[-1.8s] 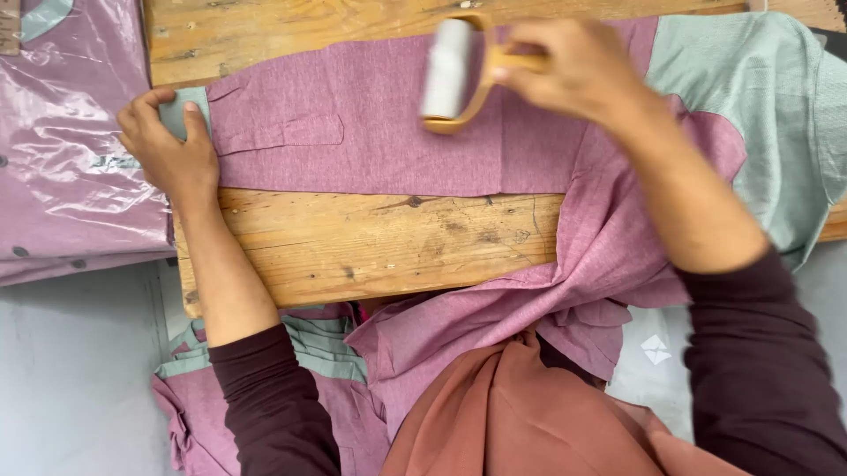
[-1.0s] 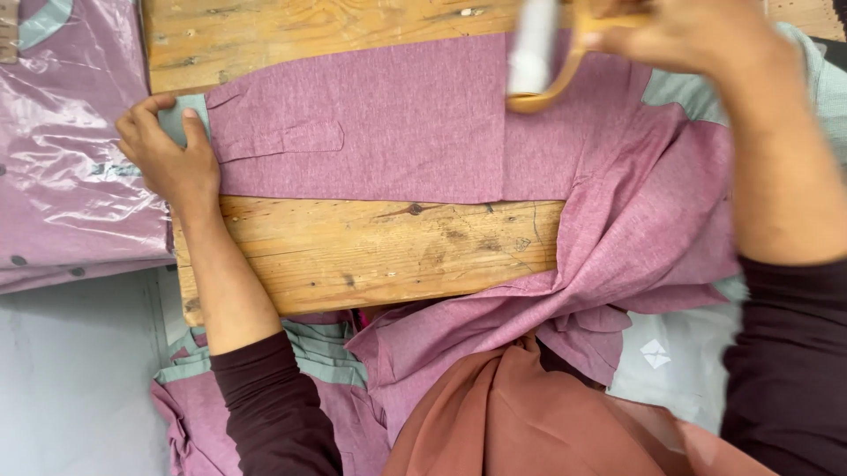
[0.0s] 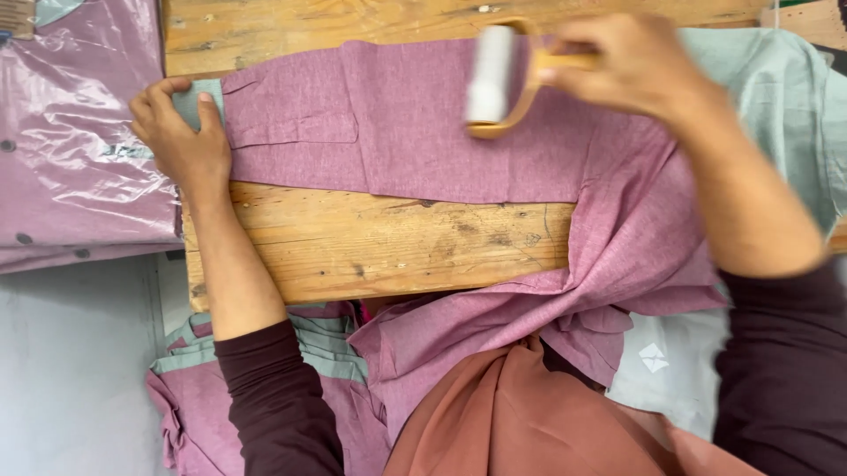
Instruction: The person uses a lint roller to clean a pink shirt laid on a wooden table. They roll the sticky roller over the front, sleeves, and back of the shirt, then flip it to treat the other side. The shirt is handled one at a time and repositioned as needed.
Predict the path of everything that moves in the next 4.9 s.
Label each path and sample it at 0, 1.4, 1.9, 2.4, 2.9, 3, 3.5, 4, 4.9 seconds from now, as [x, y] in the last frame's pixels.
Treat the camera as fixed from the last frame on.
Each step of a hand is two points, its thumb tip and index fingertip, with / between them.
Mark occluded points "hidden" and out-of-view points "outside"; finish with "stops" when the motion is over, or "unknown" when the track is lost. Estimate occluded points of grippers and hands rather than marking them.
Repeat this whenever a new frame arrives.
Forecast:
lint roller with yellow handle: [513, 74] [285, 151] [517, 107] [306, 69] [619, 114] [582, 97] [485, 59] [583, 42] [506, 136]
pink shirt with pale green yoke: [609, 192] [607, 173] [605, 197] [613, 164] [602, 205] [600, 201] [592, 202] [589, 192] [595, 228]
left hand: [199, 99]/[187, 91] [155, 103]/[164, 94] [179, 99]/[182, 94] [175, 102]/[181, 97] [187, 101]/[185, 94] stops
right hand: [543, 78]/[548, 59] [299, 158]/[286, 146] [546, 118]/[529, 98] [327, 75]/[312, 77] [650, 127]/[632, 111] [604, 115]/[582, 104] [504, 72]/[483, 67] [605, 61]/[580, 47] [517, 150]/[485, 145]

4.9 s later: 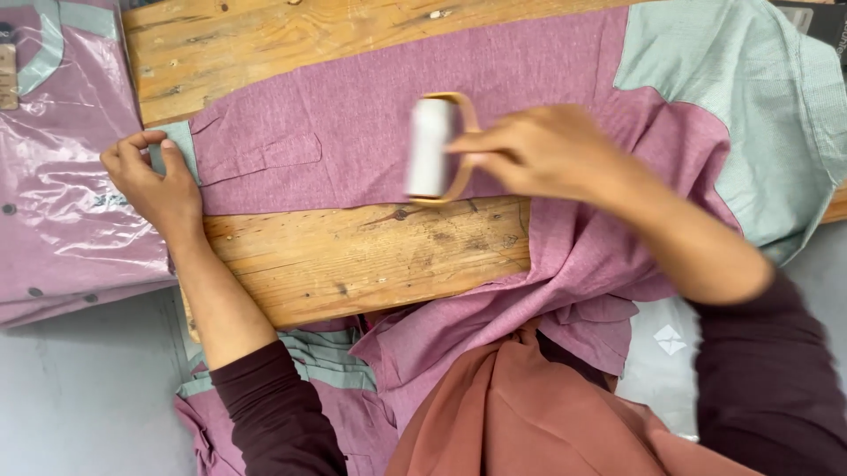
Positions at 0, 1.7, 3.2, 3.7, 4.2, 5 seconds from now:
lint roller with yellow handle: [450, 148] outside outside stops
pink shirt with pale green yoke: [582, 218] [506, 219] [388, 361] [478, 292] [472, 162] [492, 176]
left hand: [163, 147]/[160, 141] [83, 189]/[62, 166] unknown
right hand: [475, 155]/[446, 153] outside [588, 269]/[580, 254] unknown

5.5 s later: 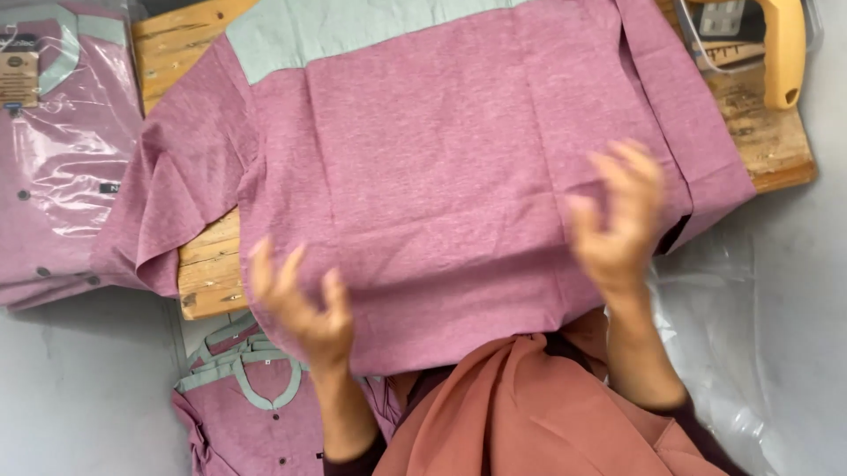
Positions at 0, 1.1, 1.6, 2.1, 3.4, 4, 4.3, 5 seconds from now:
lint roller with yellow handle: [781, 33] [788, 20] [320, 78] [302, 78] outside [586, 50] outside outside
right hand: [584, 198]/[598, 164] [777, 38]/[796, 52] [384, 78]/[367, 58] [390, 102]/[364, 74] [526, 0]/outside [635, 95]/[621, 57] outside outside

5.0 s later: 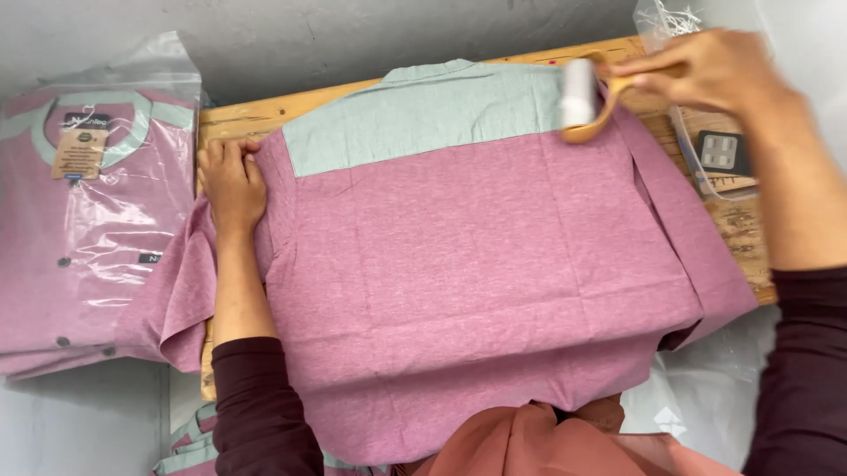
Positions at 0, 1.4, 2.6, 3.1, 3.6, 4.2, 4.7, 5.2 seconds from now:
lint roller with yellow handle: [596, 93] [542, 259] [487, 272] [264, 352] [455, 252] [471, 241] [347, 157] [553, 206]
left hand: [246, 160]/[254, 152] [285, 320]/[272, 297] [257, 310]/[258, 281] [205, 252]/[228, 241] [277, 265]/[255, 235] stops
right hand: [625, 82]/[614, 68] [585, 273]/[564, 254] [529, 284]/[507, 264] [305, 347]/[282, 336] [494, 260]/[474, 247] [513, 248]/[492, 231] [377, 161]/[364, 146] [593, 216]/[578, 196]

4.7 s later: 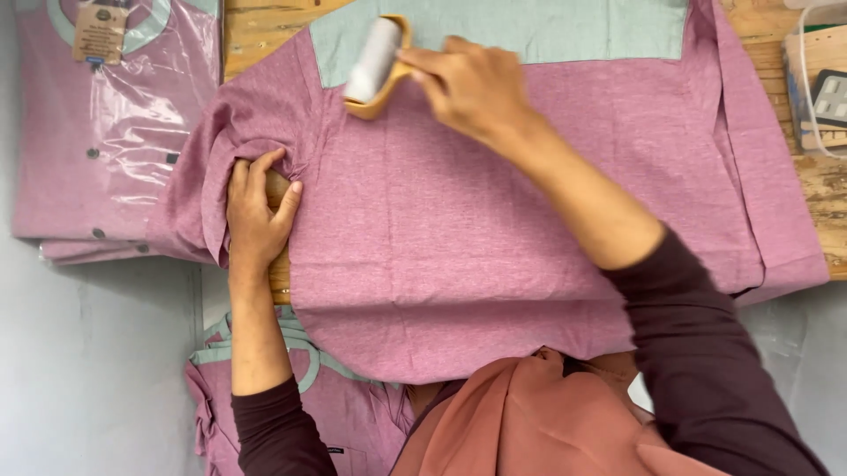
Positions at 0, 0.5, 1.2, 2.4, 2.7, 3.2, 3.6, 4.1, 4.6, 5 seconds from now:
lint roller with yellow handle: [384, 65] [616, 146] [581, 76] [765, 217] [510, 157] [526, 159] [506, 253] [387, 253] [764, 262] [648, 62]
left hand: [296, 182]/[280, 150] [296, 184]/[281, 150] [297, 184]/[282, 153] [296, 184]/[279, 153] [297, 183]/[281, 150] [298, 185]/[281, 150] [288, 181]/[279, 151] [261, 174]/[276, 153] [285, 180]/[275, 154] [287, 179]/[279, 155]
right hand: [418, 72]/[404, 54] [663, 162]/[649, 136] [620, 101]/[609, 76] [812, 256]/[808, 226] [552, 186]/[535, 172] [573, 188]/[552, 169] [552, 269]/[533, 259] [430, 270]/[417, 263] outside/[824, 269] [681, 101]/[682, 82]

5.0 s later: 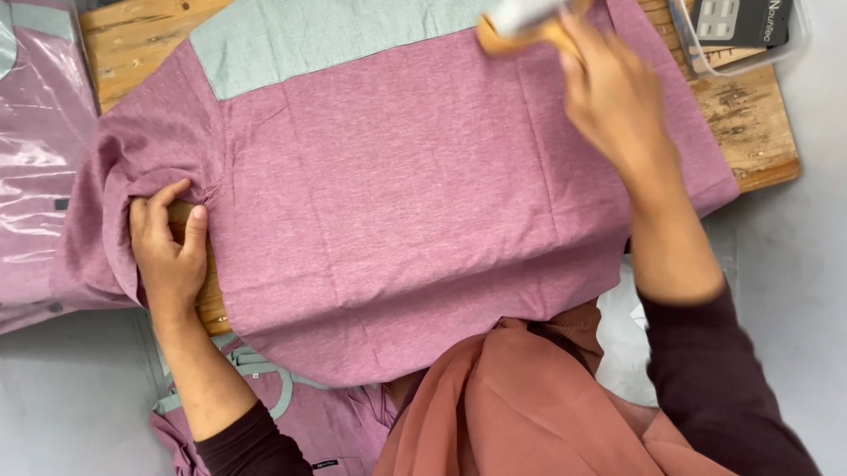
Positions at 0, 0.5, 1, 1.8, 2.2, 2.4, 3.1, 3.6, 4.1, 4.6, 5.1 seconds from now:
lint roller with yellow handle: [536, 21] [578, 104] [440, 229] [483, 196] [685, 168] [567, 149] [784, 105] [771, 46] stops
pink shirt with pale green yoke: [410, 172] [410, 172] [410, 172] [423, 180] [422, 180] [432, 183] [432, 184] [432, 178] [438, 182] [427, 164] [418, 143]
left hand: [197, 207]/[183, 183] [193, 215]/[178, 189] [237, 339]/[225, 338] [259, 328]/[237, 328] [258, 330]/[237, 332] [258, 330]/[235, 332] [257, 322]/[240, 314] [262, 350]/[247, 348] [253, 356]/[267, 375] [66, 141]/[96, 172] [150, 62]/[164, 95]
right hand: [574, 55]/[572, 36] [615, 156]/[609, 114] [500, 235]/[473, 215] [541, 202]/[516, 187] [749, 182]/[727, 151] [626, 169]/[601, 138] [818, 153]/[831, 110] [743, 126]/[763, 98] [672, 236]/[670, 239] outside outside

